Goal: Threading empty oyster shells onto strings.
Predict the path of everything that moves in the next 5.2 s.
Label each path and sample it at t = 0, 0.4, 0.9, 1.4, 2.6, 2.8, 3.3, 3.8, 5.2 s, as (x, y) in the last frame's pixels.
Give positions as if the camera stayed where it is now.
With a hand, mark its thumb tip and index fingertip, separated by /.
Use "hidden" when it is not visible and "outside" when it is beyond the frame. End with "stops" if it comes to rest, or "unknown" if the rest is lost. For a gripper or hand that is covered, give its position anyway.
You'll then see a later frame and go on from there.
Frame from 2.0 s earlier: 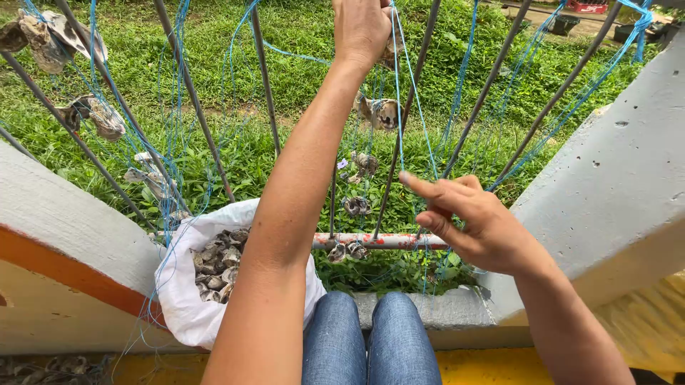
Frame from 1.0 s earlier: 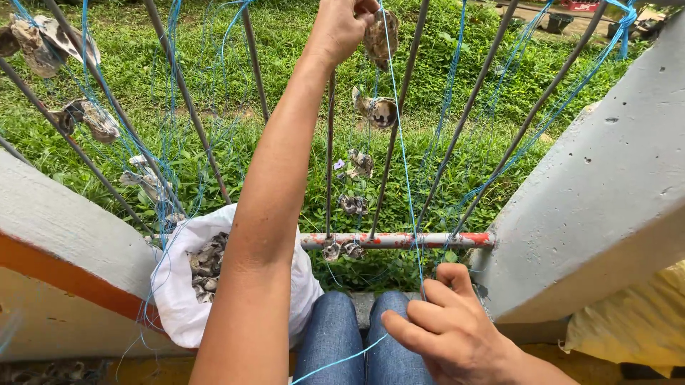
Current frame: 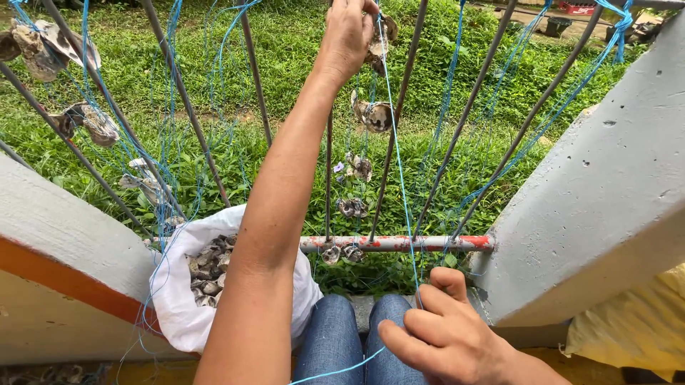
blue string: (400, 171) (392, 172) (386, 169) (385, 179) (377, 294) (360, 354) (395, 298) stops
left hand: (370, 16)/(373, 13) (377, 20)/(375, 16) (370, 15)/(373, 13) (379, 12)/(376, 21) (365, 345)/(370, 346) (335, 354)/(336, 360) (186, 259)/(184, 251) (176, 292)/(174, 268) (215, 257)/(208, 246)
right hand: (405, 355)/(385, 332) (387, 356)/(368, 337) (382, 366)/(367, 350) (379, 363)/(365, 350) (373, 329)/(362, 329) (396, 328)/(389, 315) (394, 354)/(385, 350) (396, 346)/(388, 342) (397, 346)/(388, 343)

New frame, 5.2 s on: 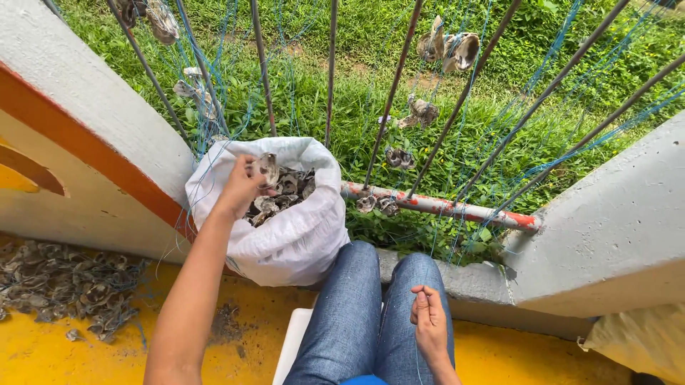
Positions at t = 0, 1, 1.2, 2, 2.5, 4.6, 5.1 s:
blue string: (432, 251) (380, 238) (408, 304) (602, 235) (539, 237) hidden hidden
large pale oyster shell: (267, 171) (397, 281) (396, 274) (408, 229) (410, 241) (454, 75) (453, 75)
left hand: (264, 174)/(258, 163) (406, 272)/(408, 275) (404, 263)/(407, 266) (386, 219)/(404, 205) (393, 233)/(409, 216) (476, 86)/(452, 63) (476, 81)/(461, 63)
right hand: (421, 295)/(412, 292) (407, 301)/(394, 306) (421, 331)/(414, 335) (446, 252)/(454, 248) (427, 247)/(430, 241) unknown

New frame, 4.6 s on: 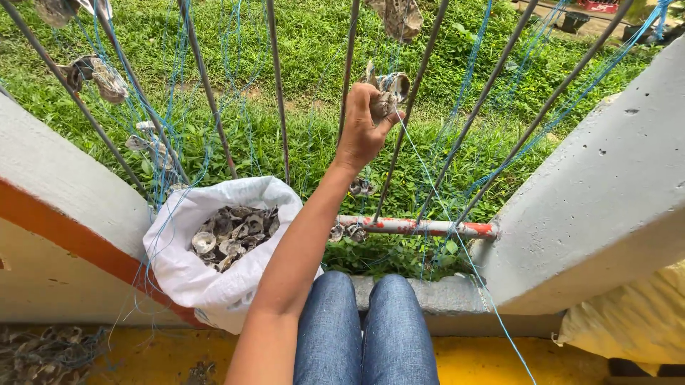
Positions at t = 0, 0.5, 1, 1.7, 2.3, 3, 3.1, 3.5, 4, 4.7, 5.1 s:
blue string: hidden hidden hidden (393, 55) (401, 50) (405, 197) (406, 200) (391, 203) (394, 209) (390, 242) (379, 210)
large pale oyster shell: (383, 106) (381, 106) (380, 108) (378, 96) (381, 106) (378, 109) (381, 113) (388, 116) (387, 115) (358, 110) (358, 110)
left hand: (403, 113)/(380, 96) (403, 109)/(388, 95) (399, 108)/(392, 97) (395, 99)/(391, 95) (395, 96)/(392, 91) (389, 95)/(388, 93) (391, 96)/(390, 94) (397, 99)/(393, 100) (382, 93)/(397, 94) (390, 141)/(363, 124) (371, 237)/(377, 241)

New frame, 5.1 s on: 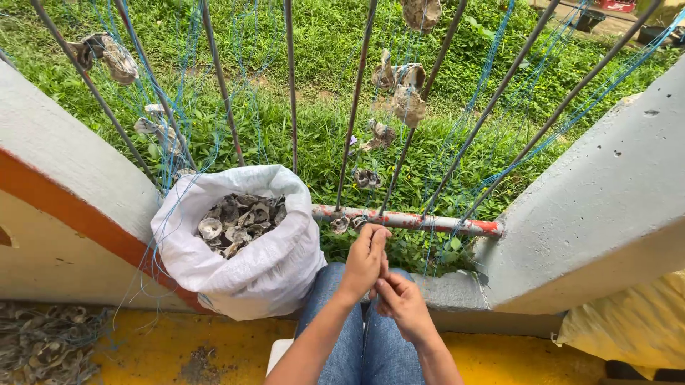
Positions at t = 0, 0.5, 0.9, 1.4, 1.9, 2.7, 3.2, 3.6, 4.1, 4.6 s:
blue string: (390, 203) (385, 289) (393, 246) (407, 235) (451, 182) (471, 185) (478, 184) (487, 184) (495, 183) (484, 191)
small white oyster shell: hidden hidden hidden hidden (265, 208) (373, 258) (379, 263) (380, 266) (381, 267) (388, 276)
left hand: (381, 230)/(387, 234) (353, 207)/(354, 212) (325, 216)/(321, 206) (201, 214)/(201, 214) (267, 211)/(264, 198) (358, 248)/(370, 242) (365, 254)/(380, 247) (365, 253)/(385, 250) (366, 255)/(385, 250) (375, 262)/(390, 256)
right hand: (383, 282)/(372, 278) (427, 348)/(421, 340) (427, 335)/(422, 333) (422, 332)/(415, 329) (420, 311)/(415, 304) (395, 267)/(398, 258) stops

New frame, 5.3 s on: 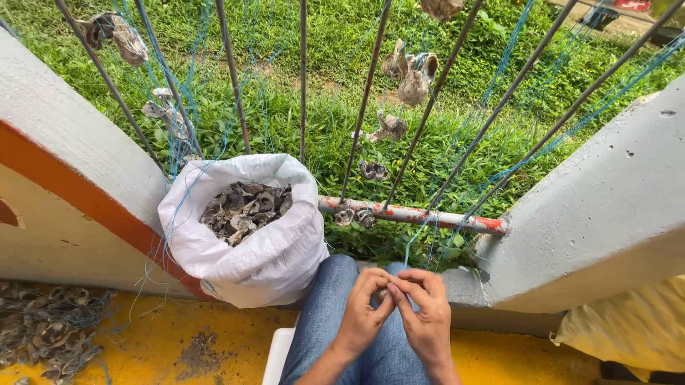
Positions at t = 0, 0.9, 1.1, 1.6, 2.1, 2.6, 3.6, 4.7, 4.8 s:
blue string: (420, 230) (416, 229) (416, 229) (419, 231) (426, 132) (407, 145) (396, 220) (400, 236) (399, 237)
small white oyster shell: (381, 294) (390, 156) (394, 158) (394, 162) (388, 159) (390, 152) (400, 168) (419, 186) (419, 186)
left hand: (394, 291)/(390, 282) (399, 159)/(390, 146) (404, 157)/(393, 139) (402, 158)/(399, 146) (397, 155)/(397, 150) (398, 150)/(395, 145) (400, 162)/(399, 154) (411, 180)/(414, 177) (410, 179)/(413, 177)
right hand: (392, 290)/(395, 276) (443, 326)/(435, 318) (447, 327)/(437, 322) (454, 325)/(444, 317) (425, 155)/(429, 153) (419, 129)/(411, 133) (426, 283)/(413, 285) (398, 301)/(393, 307) (399, 304)/(393, 310)

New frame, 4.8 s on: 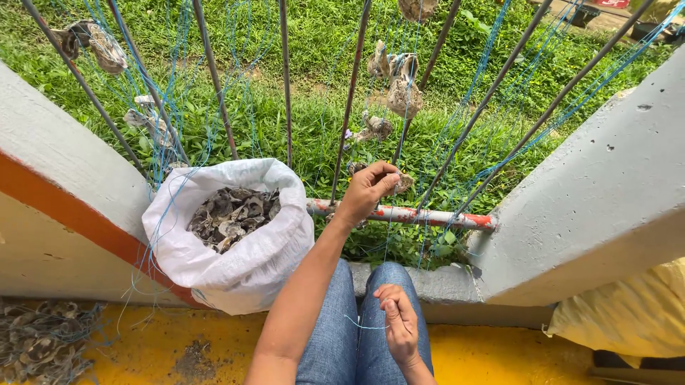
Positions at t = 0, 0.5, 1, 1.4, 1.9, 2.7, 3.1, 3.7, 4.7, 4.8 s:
blue string: (387, 235) (373, 248) (391, 228) (373, 248) (372, 275) (368, 245) (369, 244) (381, 239) (422, 227) (423, 227)
small white oyster shell: (401, 183) (384, 176) (379, 150) stops
small grey-white oyster shell: hidden hidden hidden hidden hidden hidden hidden (253, 193) (366, 237) (369, 237)
left hand: (396, 177)/(398, 176) (382, 170)/(382, 168) (387, 238)/(389, 241) (364, 214)/(371, 223) (369, 239)/(371, 245) (307, 238)/(312, 230) (243, 202)/(241, 197) (250, 193)/(244, 198) (353, 230)/(361, 230) (357, 233)/(360, 230)
right hand: (390, 301)/(384, 308) (384, 310)/(377, 312) (383, 266)/(374, 263) (388, 287)/(376, 283) (385, 308)/(376, 310) (372, 323)/(365, 316) (380, 316)/(374, 317) (389, 301)/(382, 303) (387, 254)/(393, 250) (387, 252)/(393, 247)

